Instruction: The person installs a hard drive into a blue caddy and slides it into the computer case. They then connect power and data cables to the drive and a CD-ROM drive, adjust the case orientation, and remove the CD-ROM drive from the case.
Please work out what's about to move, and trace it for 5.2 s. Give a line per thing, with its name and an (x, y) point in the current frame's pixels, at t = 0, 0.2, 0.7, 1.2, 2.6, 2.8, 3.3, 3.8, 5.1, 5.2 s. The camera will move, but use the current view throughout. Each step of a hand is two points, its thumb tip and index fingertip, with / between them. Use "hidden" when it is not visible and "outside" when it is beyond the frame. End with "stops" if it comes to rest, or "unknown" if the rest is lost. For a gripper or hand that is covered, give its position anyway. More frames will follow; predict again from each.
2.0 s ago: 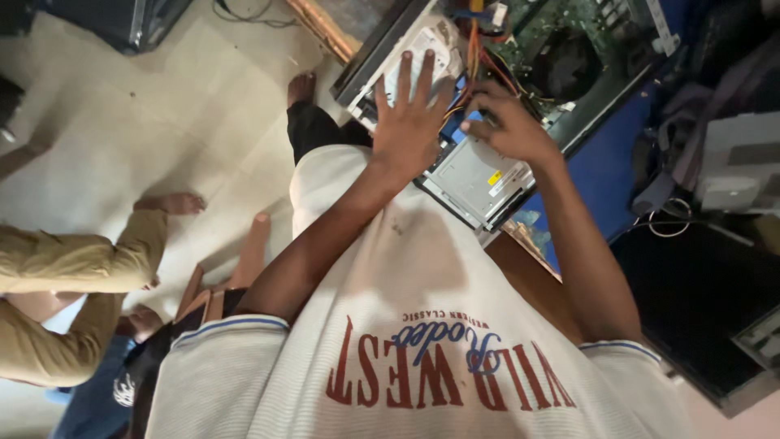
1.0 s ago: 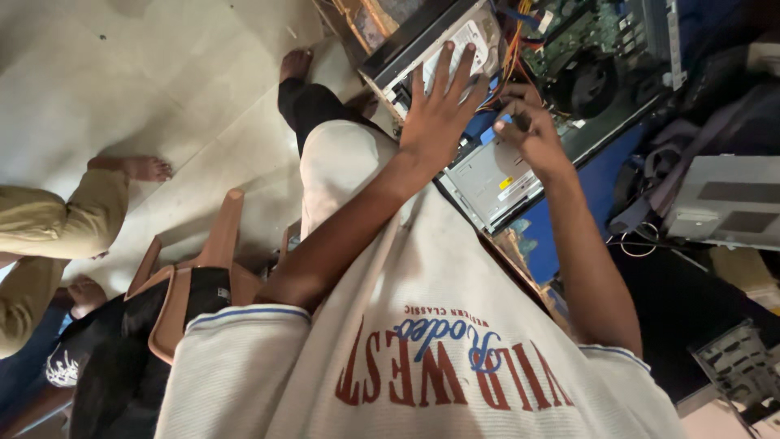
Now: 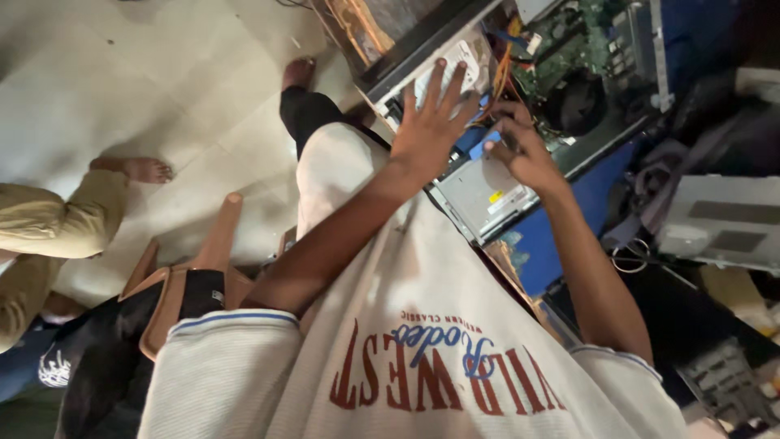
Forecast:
left hand: (437, 134)/(475, 91) (435, 137)/(470, 93) (434, 137)/(467, 94) (462, 181)/(462, 136) (418, 162)/(417, 138) (419, 158)/(412, 132) (398, 136)/(386, 105) (386, 125)/(376, 97) (411, 124)/(396, 115) (414, 122)/(399, 112)
right hand: (486, 148)/(492, 141) (482, 145)/(487, 139) (474, 151)/(481, 142) (478, 148)/(481, 150) (414, 163)/(422, 134) (443, 149)/(456, 127) (431, 190)/(447, 189) (414, 120)/(447, 104) (436, 120)/(440, 118) (443, 115)/(448, 114)

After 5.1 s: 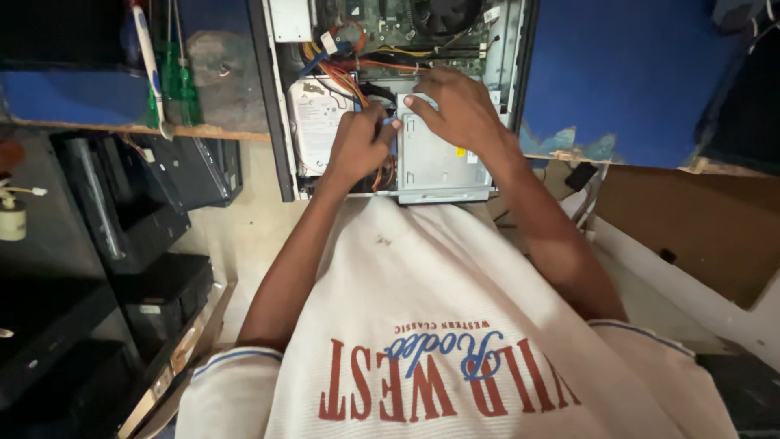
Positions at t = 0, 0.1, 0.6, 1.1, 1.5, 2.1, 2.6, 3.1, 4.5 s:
open desktop computer case: (396, 67) (396, 67) (396, 67) (396, 67) (396, 67) (396, 67) (394, 36) stops
silver CD-ROM drive with yellow label: (442, 149) (443, 152) (442, 199) (443, 187) (446, 234) (514, 236) (534, 202) (538, 200) (582, 182)
left hand: (398, 123)/(383, 128) (398, 119)/(383, 123) (401, 94)/(387, 102) (400, 77)/(386, 85) (392, 76)/(380, 84) (376, 177)/(376, 185) (396, 141)/(396, 137) (389, 145)/(376, 139) (270, 4)/outside
right hand: (410, 101)/(420, 90) (411, 92)/(421, 82) (417, 77)/(430, 70) (478, 184)/(465, 168) (470, 253)/(471, 231) (521, 264)/(523, 243) (544, 231)/(543, 213) (548, 230)/(547, 210) (595, 223)/(605, 186)

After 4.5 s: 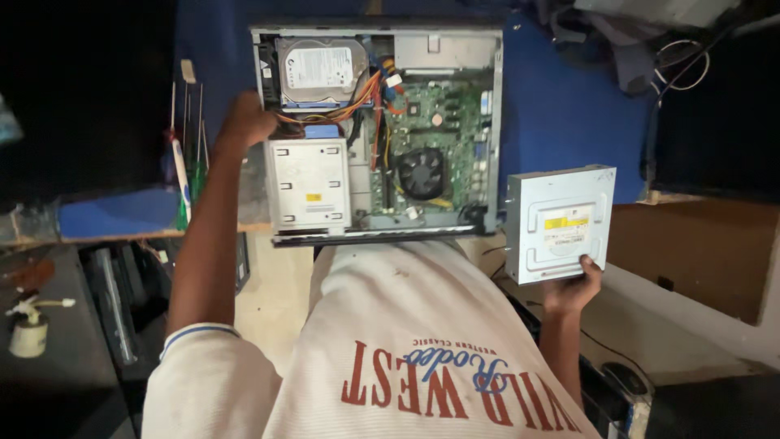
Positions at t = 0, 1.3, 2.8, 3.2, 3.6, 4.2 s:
open desktop computer case: (380, 132) (369, 99) stops
silver CD-ROM drive with yellow label: (561, 224) (517, 130) (535, 128) (527, 143) (534, 161) (480, 126)
left hand: (273, 118)/(270, 113) (516, 380)/(538, 392) (406, 200)/(418, 186) (443, 243)/(447, 239) (456, 273)/(451, 275) (398, 193)/(359, 121)
right hand: (585, 261)/(584, 227) (541, 167)/(524, 137) (550, 184)/(537, 134) (522, 188)/(491, 165) (488, 181)/(475, 177) (532, 203)/(529, 148)

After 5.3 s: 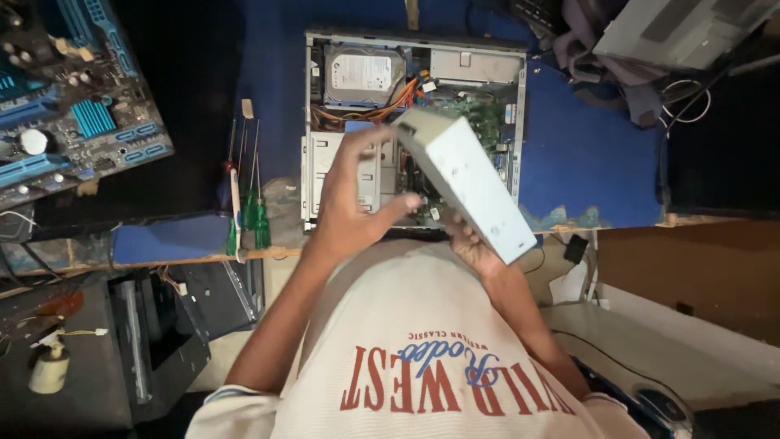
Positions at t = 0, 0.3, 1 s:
silver CD-ROM drive with yellow label: (466, 185) (467, 232) (465, 181)
left hand: (420, 198)/(392, 133) (440, 257)/(445, 178) (472, 212)/(416, 140)
right hand: (480, 201)/(460, 201) (479, 207)/(464, 208) (443, 211)/(414, 250)

